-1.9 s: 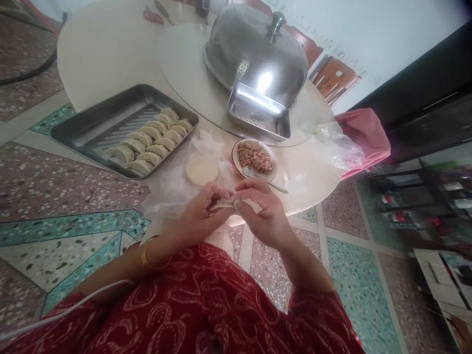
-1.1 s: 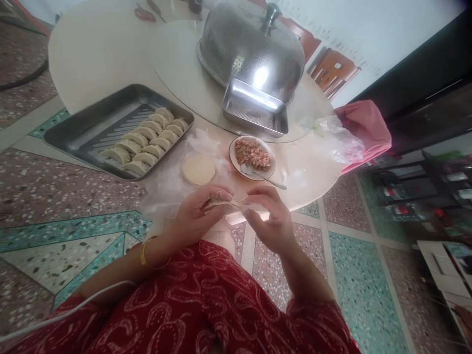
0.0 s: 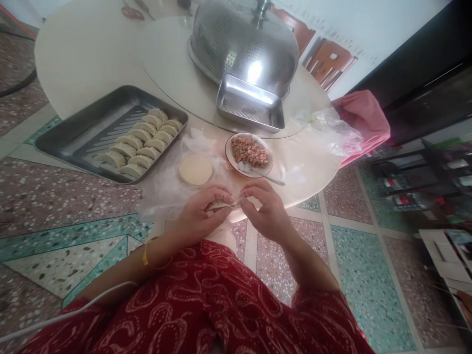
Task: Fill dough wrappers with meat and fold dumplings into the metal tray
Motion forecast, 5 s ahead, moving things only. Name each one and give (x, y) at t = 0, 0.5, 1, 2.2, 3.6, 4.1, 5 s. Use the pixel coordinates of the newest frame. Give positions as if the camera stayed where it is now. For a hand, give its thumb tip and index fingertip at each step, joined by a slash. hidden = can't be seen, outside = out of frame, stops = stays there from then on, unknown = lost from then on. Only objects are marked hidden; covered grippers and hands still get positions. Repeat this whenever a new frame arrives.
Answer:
folded dumpling: (224, 205) (224, 202) (222, 200) (228, 204) (230, 202) (234, 204) (235, 205)
left hand: (229, 208)/(231, 205) (229, 206)/(227, 204) (230, 204)/(226, 201) (233, 207)/(234, 205) (238, 206)/(239, 200) stops
right hand: (242, 199)/(238, 202) (242, 200)/(236, 196) (239, 207)/(234, 207) (242, 201)/(237, 203) (248, 205)/(240, 203) (244, 208)/(244, 206) (248, 209)/(243, 209)

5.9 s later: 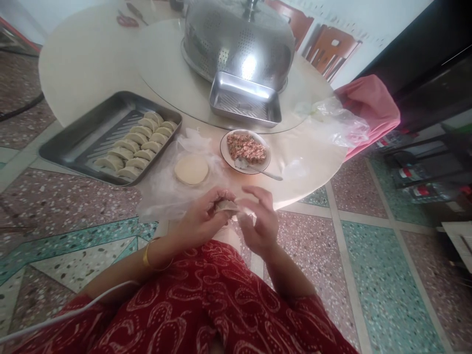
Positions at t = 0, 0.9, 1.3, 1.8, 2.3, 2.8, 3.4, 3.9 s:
folded dumpling: (226, 206) (253, 227) (251, 230) (250, 233) (249, 237) (247, 236) (244, 234) (241, 233)
left hand: (229, 210)/(235, 202) (257, 235)/(256, 234) (260, 240)/(254, 240) (261, 251)/(252, 248) (253, 244)/(257, 239) (247, 242)/(252, 239) (241, 237)/(251, 234) (236, 234)/(242, 230)
right hand: (245, 209)/(237, 201) (256, 198)/(245, 195) (250, 204)/(246, 207) (256, 205)/(241, 203) (253, 207)/(248, 212) (251, 206)/(242, 205) (246, 205)/(239, 204) (243, 205)/(231, 199)

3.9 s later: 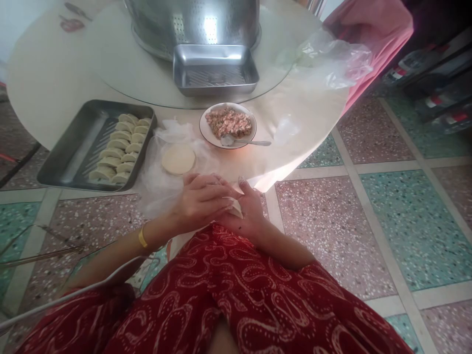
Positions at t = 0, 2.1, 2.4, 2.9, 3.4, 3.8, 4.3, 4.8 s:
left hand: (228, 209)/(233, 204) (223, 210)/(224, 204) (219, 205)/(217, 206) (218, 205)/(219, 206) (221, 208)/(223, 205) (214, 204)/(212, 206) (213, 205)/(210, 204) (211, 206)/(209, 203)

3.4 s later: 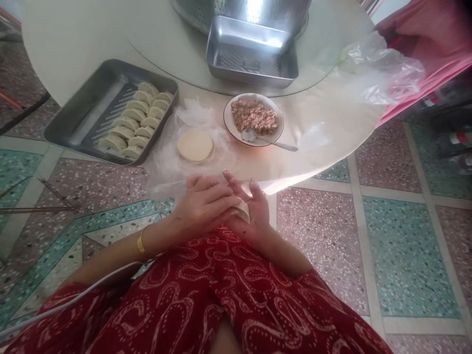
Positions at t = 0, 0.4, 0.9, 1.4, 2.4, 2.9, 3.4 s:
left hand: (235, 207)/(238, 205) (228, 201)/(226, 203) (227, 202)/(224, 201) (224, 203)/(223, 200) (224, 203)/(224, 203) (224, 203)/(223, 203) (227, 204)/(227, 204)

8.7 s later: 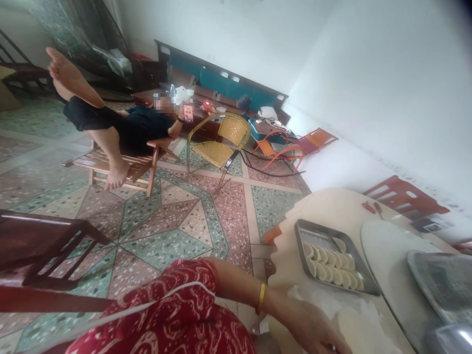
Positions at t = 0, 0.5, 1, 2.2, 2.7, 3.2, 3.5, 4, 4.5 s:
round dough wrapper: (357, 330) (357, 330) (357, 330) (357, 330) (359, 333) (362, 335) (362, 332) (358, 325) (372, 323)
left hand: outside outside (358, 353)/outside (354, 328)/(347, 326) (352, 326)/(348, 326) (358, 327)/(350, 324) (362, 326)/(351, 320) (361, 327)/(356, 322) (383, 322)/(375, 321)

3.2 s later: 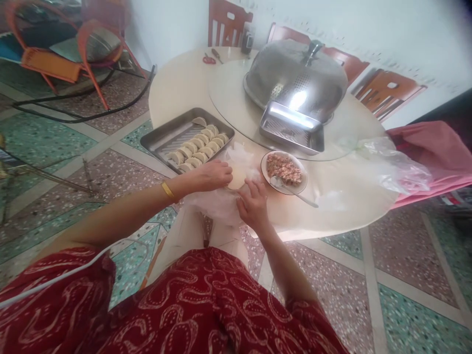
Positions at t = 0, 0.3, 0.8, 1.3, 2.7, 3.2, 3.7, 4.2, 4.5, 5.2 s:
round dough wrapper: (237, 177) (236, 175) (234, 174) (236, 165) (227, 198) (228, 199) (230, 201) (232, 212) (231, 209) (243, 209)
left hand: (228, 181)/(224, 184) (229, 177)/(225, 180) (229, 178)/(228, 177) (231, 163)/(231, 167) (203, 172)/(235, 171) (205, 173)/(237, 174) (206, 177)/(239, 180) (217, 187)/(246, 192) (215, 191)/(241, 192) (234, 192)/(254, 195)
right hand: (239, 198)/(235, 192) (238, 188)/(234, 184) (236, 180)/(233, 181) (241, 167)/(238, 168) (217, 233)/(211, 219) (218, 232)/(212, 219) (235, 209)/(228, 199) (237, 201)/(236, 202) (237, 198)/(235, 196) (309, 192)/(301, 191)

